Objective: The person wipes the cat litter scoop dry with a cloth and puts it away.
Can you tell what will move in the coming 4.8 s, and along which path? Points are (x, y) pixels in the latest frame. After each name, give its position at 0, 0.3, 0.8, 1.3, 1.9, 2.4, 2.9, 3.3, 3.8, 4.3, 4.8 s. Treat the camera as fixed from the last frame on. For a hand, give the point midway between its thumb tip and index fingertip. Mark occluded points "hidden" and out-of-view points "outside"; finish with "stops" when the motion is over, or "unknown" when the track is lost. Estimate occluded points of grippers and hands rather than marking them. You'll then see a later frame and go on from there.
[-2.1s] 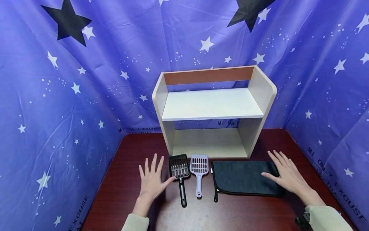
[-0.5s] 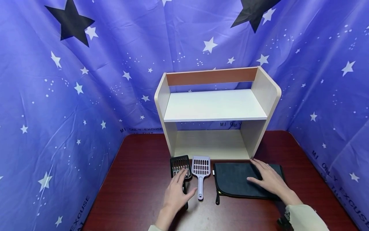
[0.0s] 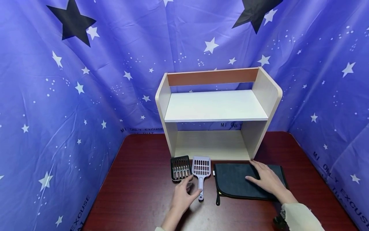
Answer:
lavender cat litter scoop: (201, 173) (201, 173) (201, 173) (201, 173) (201, 174) (202, 174) (202, 170) (200, 165) (207, 163) (214, 174) (215, 176)
dark gray cloth: (249, 182) (249, 182) (249, 182) (249, 184) (249, 184) (244, 182) (241, 178) (237, 170) (236, 182) (232, 181) (231, 181)
left hand: (200, 183) (202, 187) (203, 189) (203, 193) (205, 190) (203, 188) (201, 185) (199, 181) (199, 179) (201, 182) (204, 185)
right hand: (251, 170) (251, 170) (254, 170) (255, 173) (257, 173) (255, 172) (252, 165) (250, 164) (240, 173) (236, 171) (235, 169)

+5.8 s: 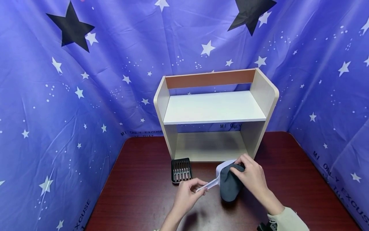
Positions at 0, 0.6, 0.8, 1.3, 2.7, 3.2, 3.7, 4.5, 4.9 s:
lavender cat litter scoop: (218, 177) (216, 177) (214, 177) (213, 175) (217, 175) (216, 174) (214, 174) stops
dark gray cloth: (231, 183) (230, 181) (231, 180) (232, 177) (229, 179) (230, 179) (232, 176) (231, 175) (225, 177)
left hand: (210, 188) (207, 188) (205, 188) (202, 186) (210, 187) (208, 187) (204, 186) stops

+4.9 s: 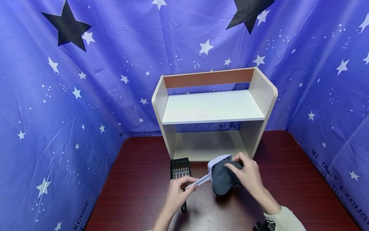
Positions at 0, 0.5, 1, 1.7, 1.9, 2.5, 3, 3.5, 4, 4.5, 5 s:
lavender cat litter scoop: (210, 173) (211, 173) (212, 173) (205, 172) (200, 171) (204, 176) (208, 180) (209, 183) (208, 182) (208, 181) (205, 178)
dark gray cloth: (224, 177) (223, 178) (226, 179) (229, 176) (231, 176) (234, 171) (223, 166) (216, 170) (216, 171) (216, 171) (219, 171)
left hand: (201, 184) (203, 185) (203, 185) (189, 182) (183, 179) (183, 179) (187, 180) (188, 180) (187, 179) (187, 178) (184, 176)
right hand: (233, 164) (229, 165) (234, 163) (237, 162) (239, 165) (239, 161) (229, 162) (221, 168) (222, 169) (223, 171) (227, 170)

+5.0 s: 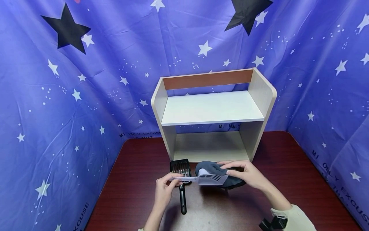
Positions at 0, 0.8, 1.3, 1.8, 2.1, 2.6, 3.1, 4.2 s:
lavender cat litter scoop: (205, 180) (203, 174) (206, 174) (209, 177) (210, 180) (209, 178) (208, 173) (201, 171)
dark gray cloth: (219, 172) (230, 173) (231, 174) (215, 165) (212, 167) (216, 166) (232, 177) (231, 174)
right hand: (227, 171) (236, 164) (230, 161) (223, 165) (222, 168) (226, 168) (230, 165) (233, 165)

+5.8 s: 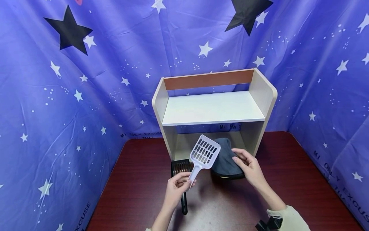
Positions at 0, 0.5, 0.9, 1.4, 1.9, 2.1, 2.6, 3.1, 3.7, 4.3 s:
dark gray cloth: (226, 159) (224, 154) (223, 155) (223, 160) (221, 166) (220, 167) (217, 172) (219, 177) (223, 170) (225, 164)
left hand: (194, 178) (201, 179) (204, 181) (207, 179) (210, 175) (210, 175) (208, 176) (203, 174) (202, 178) (202, 181)
right hand: (236, 155) (232, 152) (231, 156) (231, 160) (228, 167) (223, 169) (221, 173) (226, 171) (233, 164) (234, 158)

